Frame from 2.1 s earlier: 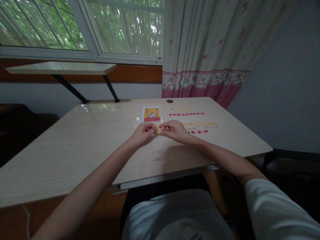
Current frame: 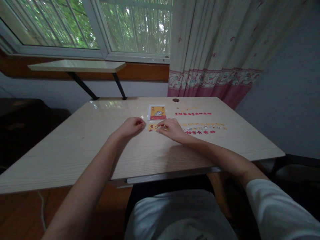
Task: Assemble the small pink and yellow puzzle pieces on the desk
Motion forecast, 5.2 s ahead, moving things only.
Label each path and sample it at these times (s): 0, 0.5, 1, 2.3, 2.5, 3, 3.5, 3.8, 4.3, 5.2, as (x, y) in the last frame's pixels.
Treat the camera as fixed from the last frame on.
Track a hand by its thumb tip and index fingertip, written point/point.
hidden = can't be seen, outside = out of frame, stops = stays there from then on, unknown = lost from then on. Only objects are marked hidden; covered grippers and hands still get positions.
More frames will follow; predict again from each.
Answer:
yellow puzzle piece: (157, 127) (160, 129) (158, 129) (175, 119) (176, 118) hidden hidden hidden hidden hidden
left hand: (145, 125)/(145, 127) (144, 127)/(145, 126) (155, 129)/(155, 131) (150, 123)/(149, 126) (150, 124)/(149, 126) (149, 124)/(149, 126) (149, 124)/(149, 126) (149, 125)/(149, 127) (148, 125)/(149, 127) (149, 126)/(150, 125)
right hand: (156, 131)/(157, 127) (159, 133)/(159, 129) (159, 132)/(159, 128) (176, 119)/(177, 119) stops

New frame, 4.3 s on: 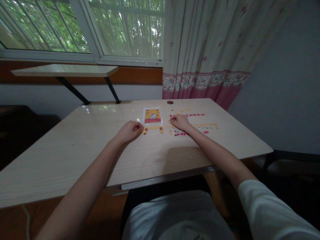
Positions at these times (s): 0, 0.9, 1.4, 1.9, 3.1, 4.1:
right hand: (171, 122)/(171, 121) (171, 122)/(171, 121) (174, 121)/(172, 120) (169, 121)/(170, 121) (174, 118)/(169, 118) (214, 118)/(213, 115)

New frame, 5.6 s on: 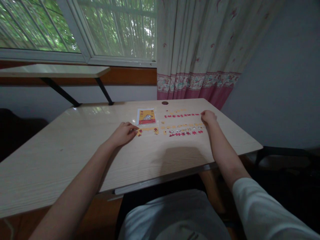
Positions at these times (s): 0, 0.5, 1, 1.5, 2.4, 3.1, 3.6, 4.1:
right hand: (203, 116)/(201, 114) (202, 116)/(201, 115) (203, 118)/(202, 116) (202, 117)/(202, 116) (187, 111)/(184, 109) (188, 112)/(187, 111) (186, 110)/(186, 110) (182, 110)/(180, 109)

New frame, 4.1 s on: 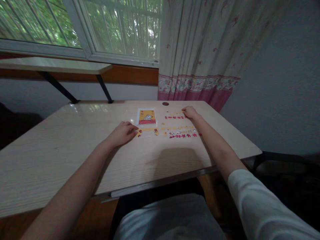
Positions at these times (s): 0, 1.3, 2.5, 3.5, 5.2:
yellow puzzle piece with red patch: (167, 111) (167, 112) (160, 129) (154, 130) (148, 134)
left hand: (137, 132)/(138, 130) (137, 132)/(138, 130) (137, 132)/(138, 130) (140, 130)/(141, 132) (148, 138)/(149, 132)
right hand: (183, 112)/(181, 111) (169, 113)/(170, 114) (161, 130)/(162, 128) (155, 132)/(154, 130) (149, 136)/(148, 132)

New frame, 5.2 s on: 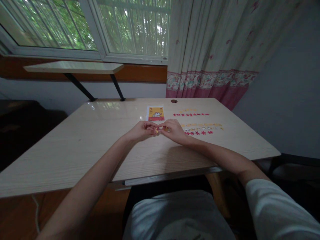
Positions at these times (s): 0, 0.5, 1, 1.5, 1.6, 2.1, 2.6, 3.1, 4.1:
yellow puzzle piece with red patch: (158, 129) (157, 131) (164, 125) (155, 134) (150, 135) (149, 133) (149, 133) (150, 133) (159, 139)
left hand: (158, 133)/(159, 128) (155, 134)/(157, 125) (143, 125)/(144, 123) (145, 129)/(146, 127) stops
right hand: (159, 131)/(158, 127) (158, 134)/(157, 131) (164, 127)/(164, 124) (155, 134)/(155, 132) (151, 136)/(151, 133) (150, 135)/(150, 133) (151, 134)/(151, 134) (152, 133)/(152, 134) (162, 139)/(162, 140)

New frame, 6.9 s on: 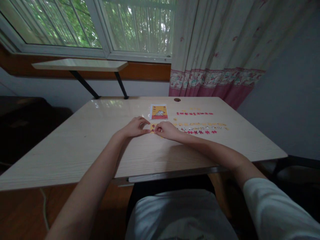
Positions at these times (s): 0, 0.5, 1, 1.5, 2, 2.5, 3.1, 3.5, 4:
right hand: (156, 132)/(156, 133) (156, 132)/(155, 131) (156, 132)/(154, 132) (157, 132)/(154, 132) (155, 132)/(155, 132) (155, 132)/(154, 132) (161, 128)/(158, 128) (173, 124)/(171, 124) (170, 126)/(169, 124)

